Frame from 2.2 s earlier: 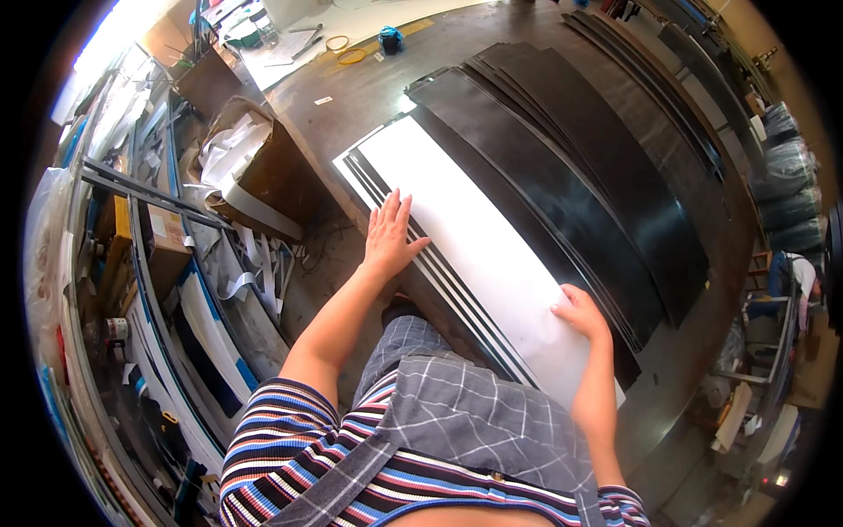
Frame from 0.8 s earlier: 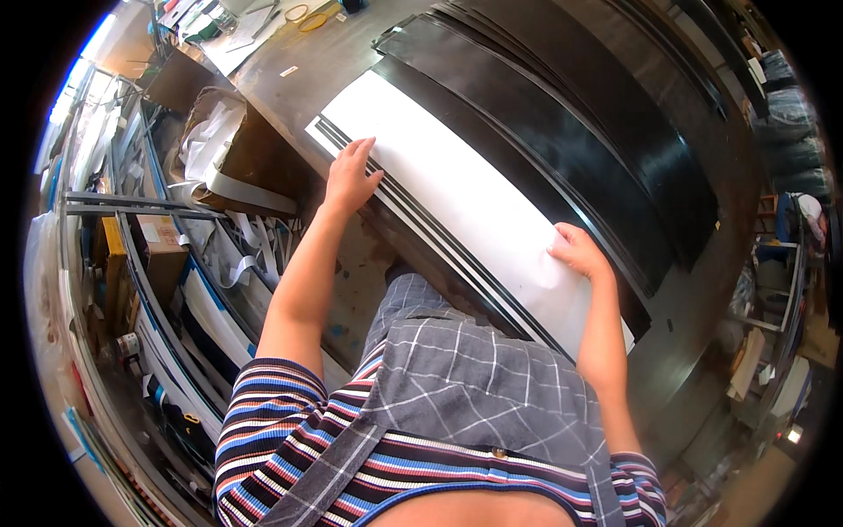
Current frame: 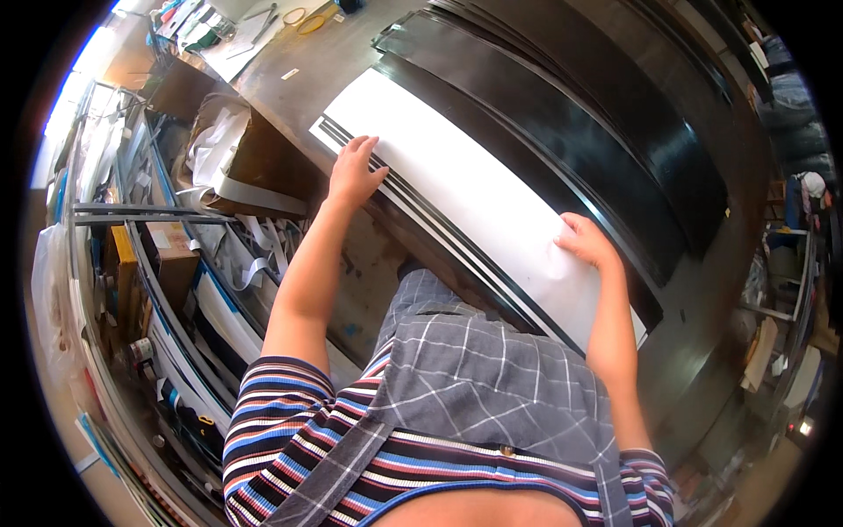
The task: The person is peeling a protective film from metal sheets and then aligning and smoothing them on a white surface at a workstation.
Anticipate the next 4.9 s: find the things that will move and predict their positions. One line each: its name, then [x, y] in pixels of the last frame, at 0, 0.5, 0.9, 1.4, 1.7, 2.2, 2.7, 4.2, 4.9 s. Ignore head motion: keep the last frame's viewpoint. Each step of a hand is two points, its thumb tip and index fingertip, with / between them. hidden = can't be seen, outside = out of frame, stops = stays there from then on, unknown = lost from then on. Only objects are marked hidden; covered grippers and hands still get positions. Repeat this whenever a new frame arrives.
white-backed long sheet: [472, 198] [473, 199] [474, 214] [483, 218] [488, 218] [498, 228] [500, 233] [534, 269] [534, 269]
left hand: [383, 168]/[375, 138] [384, 167]/[377, 138] [380, 165]/[375, 140] [372, 163]/[366, 138] [378, 164]/[375, 141] [492, 235]/[499, 193] [553, 289]/[579, 265] [456, 177]/[433, 139] [455, 172]/[457, 136]
right hand: [558, 240]/[557, 232] [559, 240]/[559, 234] [591, 282]/[596, 270] [605, 293]/[614, 295] [604, 292]/[616, 293] [613, 298]/[622, 305] [628, 324]/[637, 331] [616, 362]/[642, 365] [599, 353]/[621, 371]

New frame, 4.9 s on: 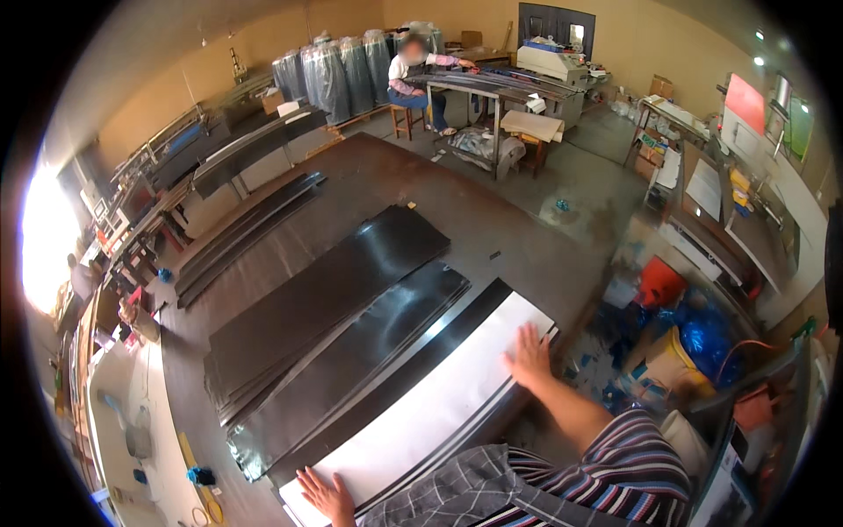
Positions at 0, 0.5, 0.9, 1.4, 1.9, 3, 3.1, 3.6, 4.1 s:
white-backed long sheet: [428, 411] [428, 411] [428, 411] [430, 422] [427, 424] [413, 437] [422, 437] [412, 426] [430, 416]
stack of layered black and white sheets: [402, 381] [402, 381] [402, 381] [406, 390] [404, 393] [411, 439] [421, 438] [389, 393] [409, 391]
left hand: [335, 477]/[304, 469] [353, 464]/[323, 457] [347, 478]/[319, 470] [307, 491]/[285, 498] [288, 509]/[285, 520] [273, 511]/[269, 507] [271, 505]/[270, 503] [273, 509]/[269, 505] [294, 511]/[272, 510]
right hand: [503, 356]/[520, 329] [438, 420]/[430, 390] [512, 348]/[526, 321] [526, 315]/[541, 311] [522, 315]/[538, 310] [532, 307]/[531, 302] [533, 307]/[531, 305] [534, 323]/[533, 319] [525, 321]/[522, 307]

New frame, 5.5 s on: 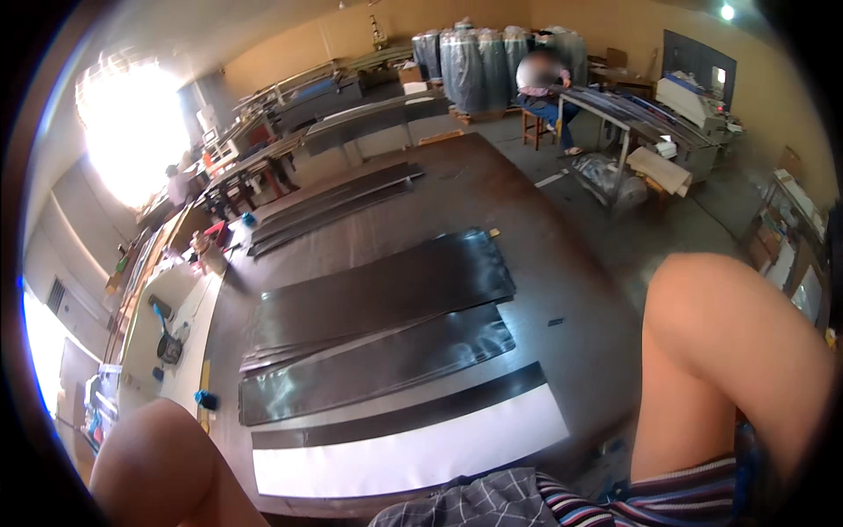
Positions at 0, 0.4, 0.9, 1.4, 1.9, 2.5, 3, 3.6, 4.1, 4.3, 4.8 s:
left hand: [242, 411]/[222, 387] [356, 382]/[376, 345] [359, 457]/[338, 455] [355, 426]/[337, 403] [368, 447]/[347, 432] [359, 452]/[336, 440] [355, 461]/[333, 449] [293, 326]/[264, 304] [322, 291]/[289, 259] [337, 331]/[310, 303] [344, 335]/[315, 318]

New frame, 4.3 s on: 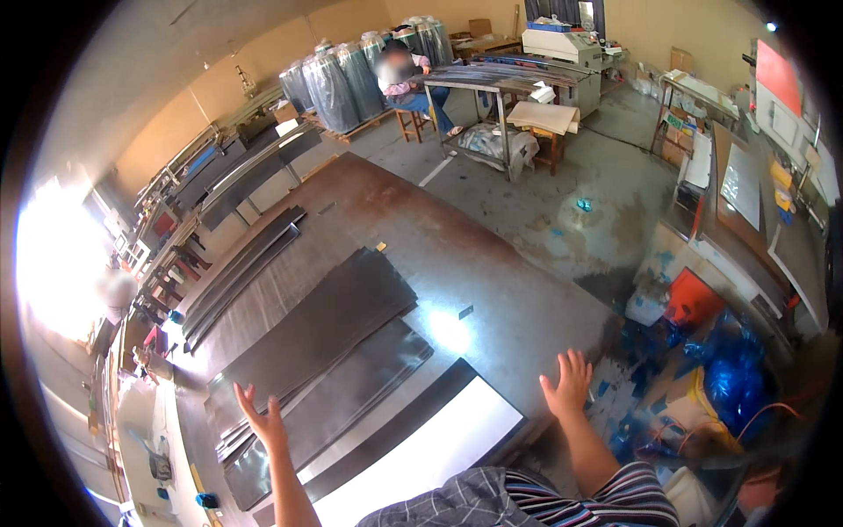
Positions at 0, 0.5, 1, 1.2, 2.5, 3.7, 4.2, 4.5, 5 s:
glossy black wide sheet: [316, 336] [316, 336] [316, 336] [316, 336] [316, 336] [326, 340] [318, 342] [314, 319] [377, 430]
left hand: [272, 403]/[237, 387] [280, 404]/[251, 397] [215, 347]/[188, 339] [214, 347]/[187, 339] [357, 225]/[346, 195] [314, 387]/[297, 379] [308, 379]/[301, 375] [272, 404]/[300, 385] [283, 495]/[285, 486]
right hand: [544, 378]/[562, 356] [545, 377]/[563, 356] [545, 378]/[563, 356] [546, 378]/[564, 356] [553, 377]/[569, 356] [424, 275]/[425, 293] [392, 279]/[393, 273] [360, 285]/[363, 285] [508, 353]/[505, 346]

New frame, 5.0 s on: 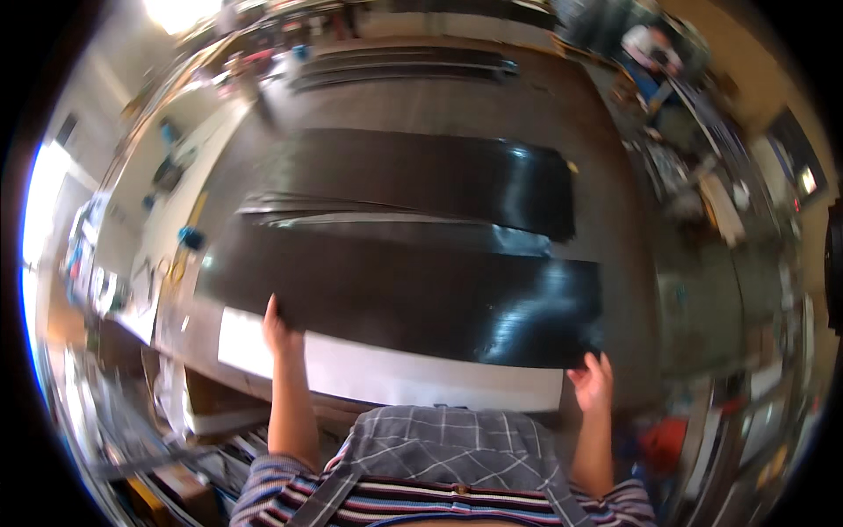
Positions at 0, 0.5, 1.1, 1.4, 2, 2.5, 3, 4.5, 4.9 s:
glossy black wide sheet: [402, 296] [395, 347] [387, 347] stops
white-backed long sheet: [409, 256] [409, 256] [401, 256] [401, 263] [397, 263] [396, 260] [371, 260] [368, 309] [342, 324]
left hand: [274, 297]/[283, 289] [287, 364]/[259, 349] [388, 280]/[379, 253] [383, 289]/[375, 262] unknown
right hand: [590, 355]/[592, 346] [561, 374]/[569, 375] [534, 256]/[540, 252] [535, 255]/[545, 241] [541, 249]/[537, 246] [534, 243]/[539, 240] [513, 325]/[511, 316] [452, 306]/[454, 301] [427, 314]/[427, 310]

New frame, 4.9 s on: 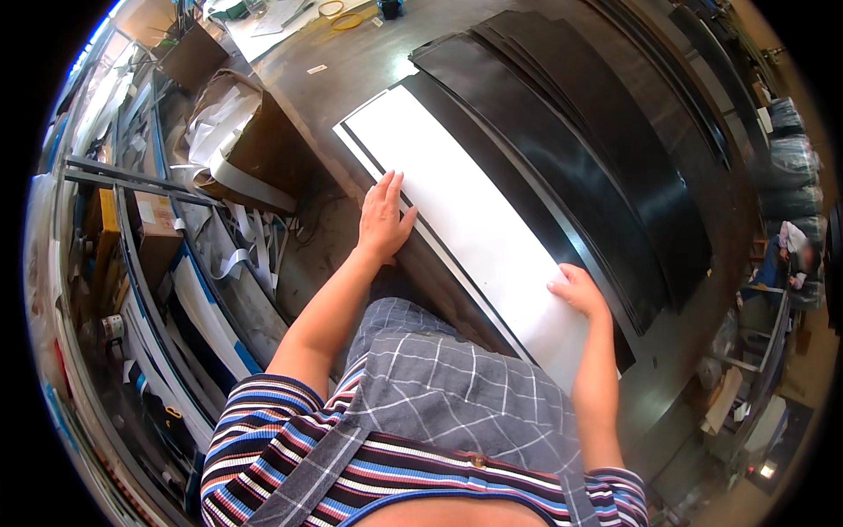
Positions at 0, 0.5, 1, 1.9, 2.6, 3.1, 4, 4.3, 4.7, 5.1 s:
white-backed long sheet: [481, 224] [480, 227] [481, 224] [508, 259] [521, 283] [529, 297] stops
glossy black wide sheet: [622, 129] [622, 129] [622, 129] [622, 129] [622, 129] [622, 129] [622, 129] [622, 129] [622, 129] [688, 213]
left hand: [412, 209]/[399, 175] [409, 210]/[397, 176] [381, 170]/[375, 149] [375, 164]/[369, 146] [460, 234]/[476, 210] [521, 310]/[553, 300] [441, 173]/[431, 139] [384, 118]/[362, 97] [435, 118]/[429, 94] [582, 243]/[592, 232]
right hand: [550, 286]/[549, 281] [550, 286]/[549, 281] [553, 285]/[553, 282] [590, 345]/[598, 348] [585, 342]/[593, 342] [596, 348]/[618, 352] [568, 372]/[596, 389] [567, 376]/[594, 393] [652, 330]/[644, 337] [675, 305]/[675, 305]

